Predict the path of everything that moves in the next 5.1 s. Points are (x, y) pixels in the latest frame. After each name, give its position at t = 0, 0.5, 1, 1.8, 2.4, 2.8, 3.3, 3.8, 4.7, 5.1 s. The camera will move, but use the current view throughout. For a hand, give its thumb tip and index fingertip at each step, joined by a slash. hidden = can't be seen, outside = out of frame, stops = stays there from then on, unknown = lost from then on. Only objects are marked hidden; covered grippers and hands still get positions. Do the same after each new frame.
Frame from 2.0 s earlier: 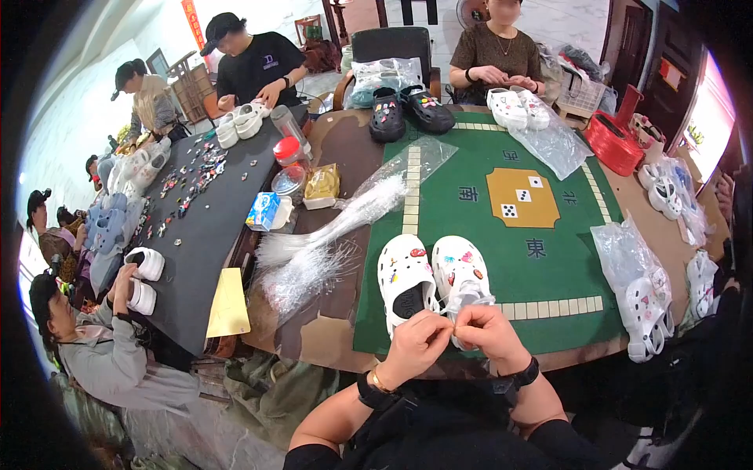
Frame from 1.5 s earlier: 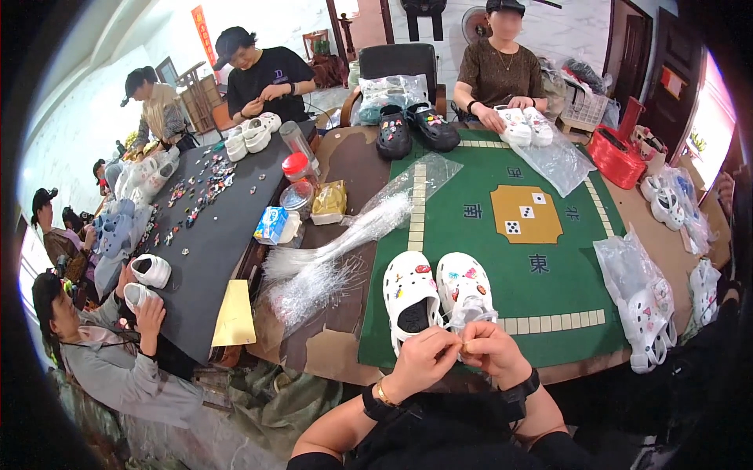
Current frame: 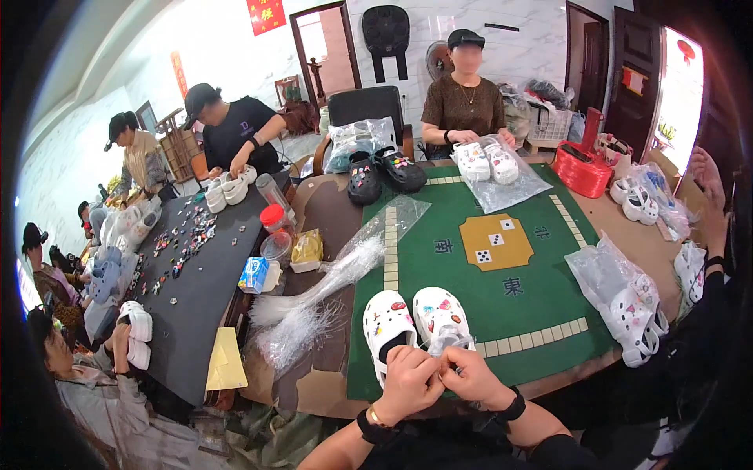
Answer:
pair of white clogs with colorful charms: (416, 329) (416, 329) (417, 333) (419, 335) (471, 344) (543, 243) (512, 272) (507, 277) (422, 356) (421, 349)
left hand: (436, 373)/(436, 369) (368, 354)/(359, 344) (366, 373)/(364, 369) (396, 380)/(376, 349) (395, 380)/(388, 360) (403, 379)/(397, 363) (410, 378)/(405, 365) (393, 380)/(390, 368) (392, 379)/(379, 354) (381, 384)/(376, 356)
right hand: (442, 371)/(444, 368) (442, 365)/(448, 339) (420, 376)/(416, 349) (430, 377)/(424, 370) (510, 334)/(507, 327) (589, 267)/(593, 263) (536, 290)/(533, 286) (509, 299)/(509, 296) (457, 379)/(466, 348) (451, 372)/(462, 341)

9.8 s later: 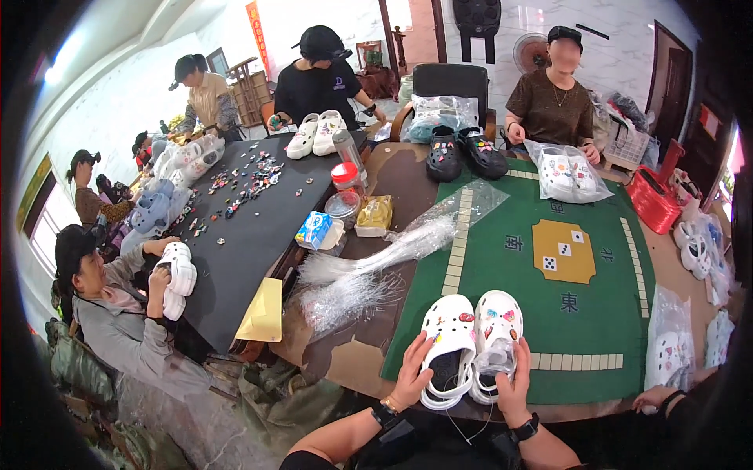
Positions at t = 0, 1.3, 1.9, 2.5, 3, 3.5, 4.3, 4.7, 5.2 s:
pair of white clogs with colorful charms: (473, 343) (476, 334) (474, 336) (480, 338) (471, 344) (476, 334) (593, 270) stops
pair of white clogs with cartoon charms: (177, 278) (177, 278) (177, 278) (177, 278) (317, 310) (311, 307) (437, 318) (461, 337) (465, 340)
right hand: (502, 376)/(515, 346) (495, 374)/(510, 343) (498, 376)/(513, 347) (509, 374)/(523, 341) (500, 377)/(507, 345) (467, 368)/(466, 360) (591, 302)/(591, 287) (521, 368)/(536, 336) (496, 376)/(506, 357)

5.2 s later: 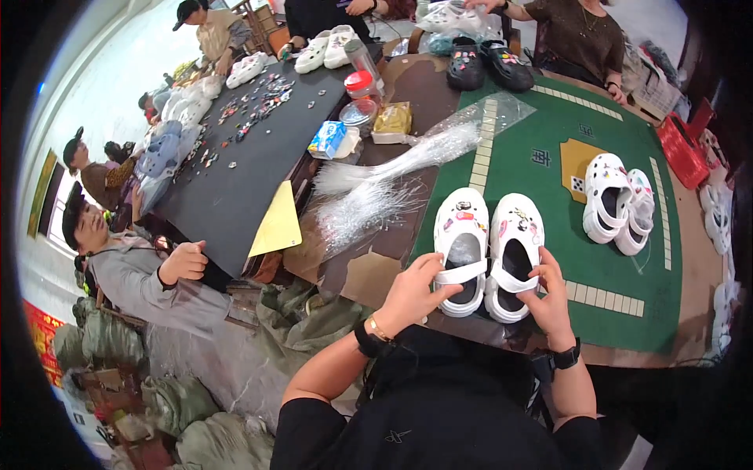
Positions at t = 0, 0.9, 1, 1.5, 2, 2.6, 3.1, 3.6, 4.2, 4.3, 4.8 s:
left hand: (455, 289)/(443, 270) (449, 263)/(437, 228) (446, 260)/(438, 228) (445, 261)/(438, 227) (449, 215)/(440, 189) (433, 217)/(428, 205) (372, 220)/(369, 219) (382, 177)/(380, 171) (373, 165)/(372, 168) (371, 163)/(369, 167) (391, 172)/(389, 172)
right hand: (518, 299)/(530, 278) (519, 273)/(539, 238) (524, 274)/(542, 240) (517, 270)/(540, 239) (530, 244)/(545, 207) (543, 251)/(547, 229) (556, 285)/(554, 280) (553, 287)/(552, 284) stops

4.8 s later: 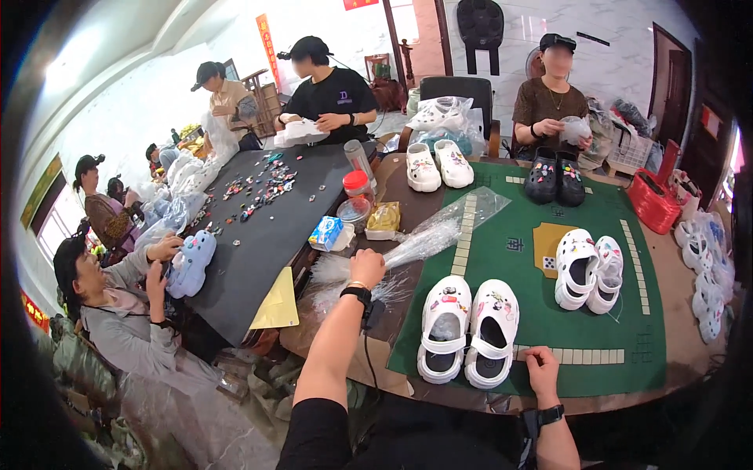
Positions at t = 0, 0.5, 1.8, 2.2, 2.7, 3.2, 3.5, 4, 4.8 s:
thin clear plastic loop tie: hidden (382, 255) (338, 231) (420, 288) (422, 284) (446, 298) (461, 323) (544, 369) hidden
left hand: (382, 265)/(380, 265) (378, 257)/(379, 252) (348, 225)/(346, 225) (410, 280)/(414, 282) (397, 281)/(397, 275) (423, 280)/(425, 268) (410, 274)/(409, 247) (414, 276)/(408, 252) (425, 268)/(422, 263)

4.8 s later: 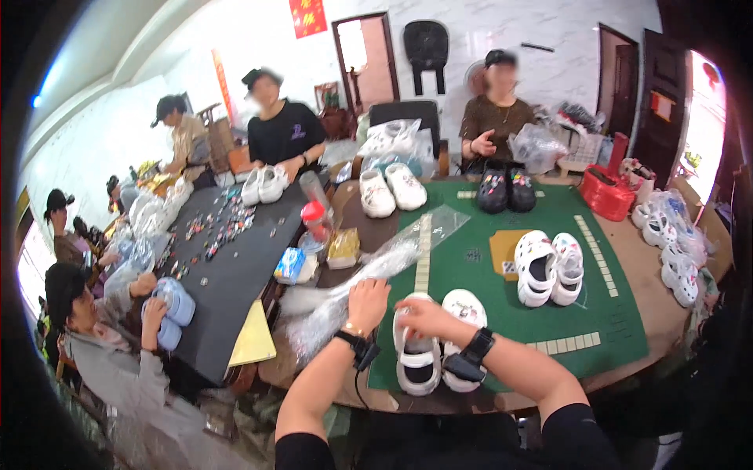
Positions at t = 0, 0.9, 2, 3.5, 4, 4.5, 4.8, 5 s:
thin clear plastic loop tie: hidden hidden (440, 377) (434, 409) (465, 359) (475, 341) (464, 341) (464, 340)
left hand: (387, 289)/(383, 284) (374, 299)/(374, 288) (415, 354)/(406, 353) (452, 337)/(449, 337) (465, 343)/(465, 342) (465, 345)/(461, 343) (461, 346)/(459, 343) (460, 342)/(458, 338)
right hand: (400, 316)/(397, 309) (571, 320)/(571, 319) (433, 376)/(437, 374) (454, 402)/(453, 413) (462, 374)/(462, 383) (485, 342)/(480, 336) (470, 339)/(463, 335) (474, 337)/(469, 332)

